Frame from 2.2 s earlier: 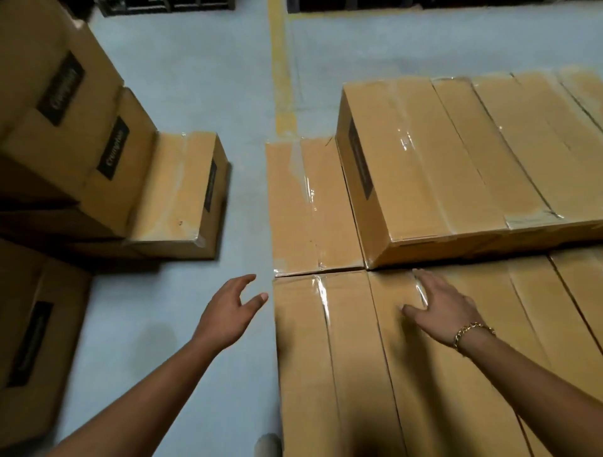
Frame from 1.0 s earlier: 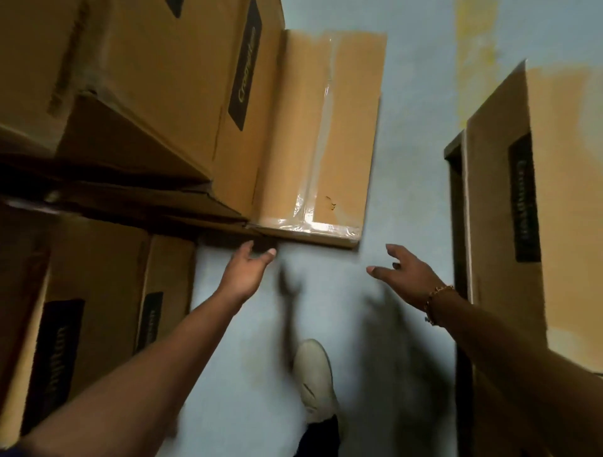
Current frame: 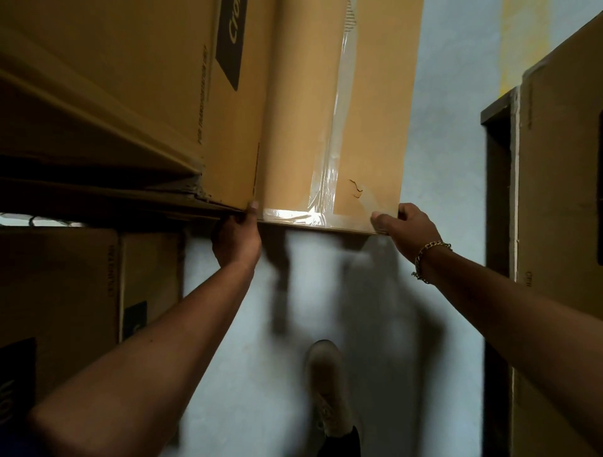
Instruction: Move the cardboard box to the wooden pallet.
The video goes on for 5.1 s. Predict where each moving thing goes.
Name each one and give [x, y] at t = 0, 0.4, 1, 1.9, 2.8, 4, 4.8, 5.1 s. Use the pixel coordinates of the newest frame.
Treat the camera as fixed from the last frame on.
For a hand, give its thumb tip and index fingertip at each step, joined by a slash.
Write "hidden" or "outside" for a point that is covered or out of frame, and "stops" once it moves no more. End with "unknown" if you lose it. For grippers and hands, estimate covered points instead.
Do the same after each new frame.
cardboard box with a small tear: [337, 108] [348, 111] [363, 147] [459, 242] hidden outside outside outside
left hand: [247, 202]/[241, 217] [262, 200]/[269, 219] [303, 243]/[293, 244] [417, 395]/[366, 348] unknown
right hand: [374, 214]/[384, 218] [391, 201]/[404, 204] [403, 251]/[418, 242] outside unknown

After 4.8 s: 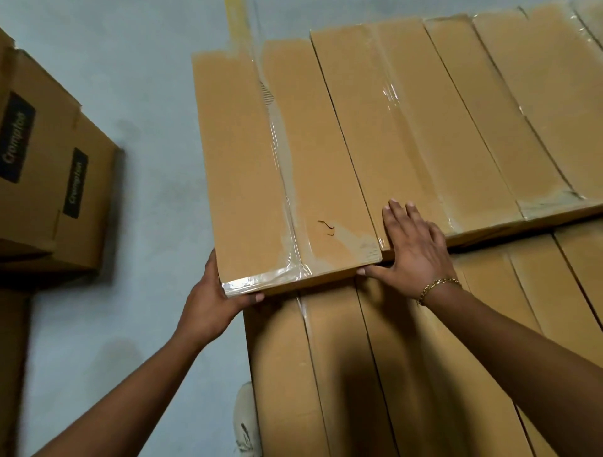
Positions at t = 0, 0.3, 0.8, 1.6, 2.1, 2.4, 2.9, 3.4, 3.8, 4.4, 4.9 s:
cardboard box with a small tear: [283, 165] [284, 163] [281, 158] [283, 152] [284, 154] [288, 153] [293, 156] [284, 156] stops
left hand: [262, 296]/[226, 244] [261, 292]/[226, 242] [260, 286]/[224, 237] [259, 282]/[224, 235] [249, 257]/[225, 227] [245, 261]/[225, 227] [243, 261]/[224, 231] [91, 376]/[88, 292] unknown
right hand: [357, 267]/[387, 202] [357, 262]/[386, 204] [356, 257]/[385, 204] [355, 254]/[384, 205] [356, 250]/[383, 204] [357, 252]/[384, 204] [358, 254]/[384, 204] [310, 401]/[355, 289] unknown

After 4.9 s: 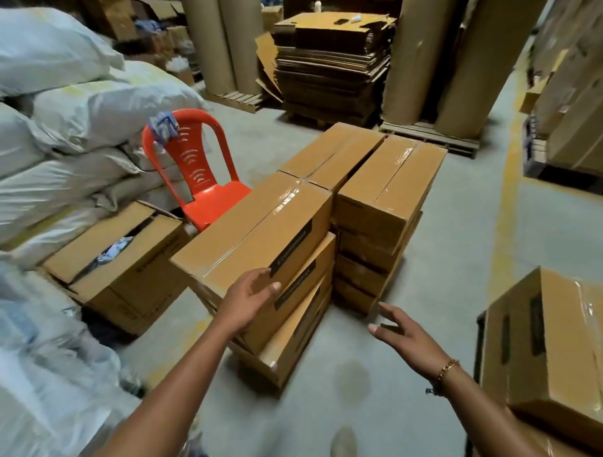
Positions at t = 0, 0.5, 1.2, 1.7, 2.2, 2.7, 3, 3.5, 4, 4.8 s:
cardboard box with a narrow taped seam: [259, 236] [259, 236] [271, 253] [282, 264] [308, 278] [348, 359] outside outside outside outside
left hand: [279, 281]/[271, 265] [222, 249]/[218, 243] [207, 245]/[198, 244] [216, 252]/[197, 265] [257, 278]/[240, 286] [308, 425]/[282, 377] outside outside outside outside
right hand: [367, 327]/[375, 302] [283, 299]/[293, 283] [241, 280]/[265, 291] [270, 278]/[291, 280] [339, 311]/[349, 301] outside/[448, 451] outside unknown

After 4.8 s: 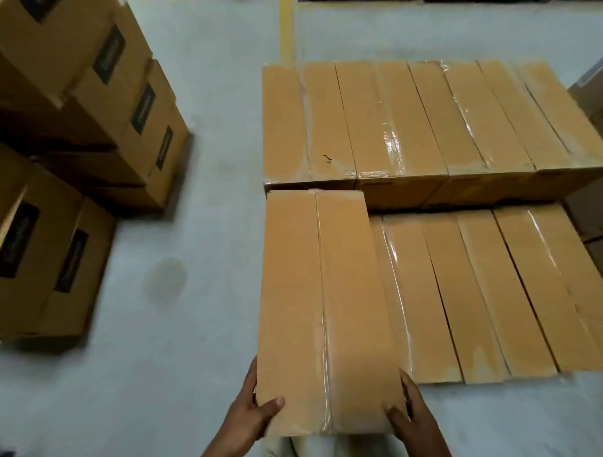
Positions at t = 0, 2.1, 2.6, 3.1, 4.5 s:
cardboard box with a narrow taped seam: [325, 306] hidden hidden [336, 274] [339, 266]

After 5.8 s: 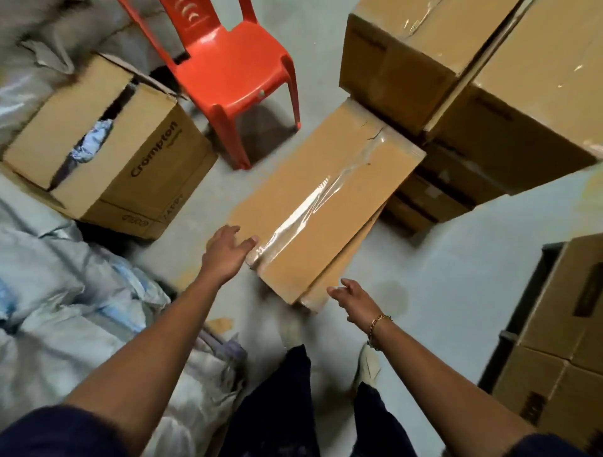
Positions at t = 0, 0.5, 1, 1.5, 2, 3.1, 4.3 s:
cardboard box with wide wrinkled tape: [325, 198] [325, 199] [346, 231] [432, 318] outside outside outside
left hand: [258, 235]/[240, 228] [259, 219]/[243, 215] [290, 256]/[266, 253] outside/[341, 362] outside outside outside
right hand: [326, 286]/[339, 281] [304, 276]/[310, 279] [373, 308]/[386, 296] outside/[540, 456] outside outside outside

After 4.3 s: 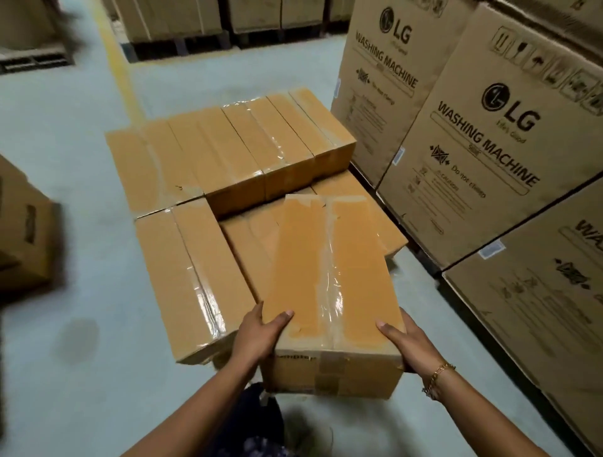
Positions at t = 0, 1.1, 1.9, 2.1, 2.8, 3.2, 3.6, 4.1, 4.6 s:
cardboard box with wide wrinkled tape: [332, 287] [296, 269] [291, 269] [285, 262] [274, 248] [272, 245] [271, 244] [272, 242] [277, 251]
left hand: [294, 303]/[265, 297] [290, 314]/[276, 309] [303, 334]/[266, 321] [294, 325]/[259, 313] [285, 314]/[249, 299] [283, 309]/[247, 294] [282, 309]/[248, 296] [281, 313]/[248, 295] [275, 327]/[242, 311]
right hand: [378, 317]/[380, 306] [337, 293]/[337, 276] [335, 319]/[334, 275] [330, 311]/[328, 268] [320, 295]/[319, 255] [318, 292]/[315, 253] [318, 293]/[316, 255] [318, 289]/[317, 257] [328, 296]/[329, 262]

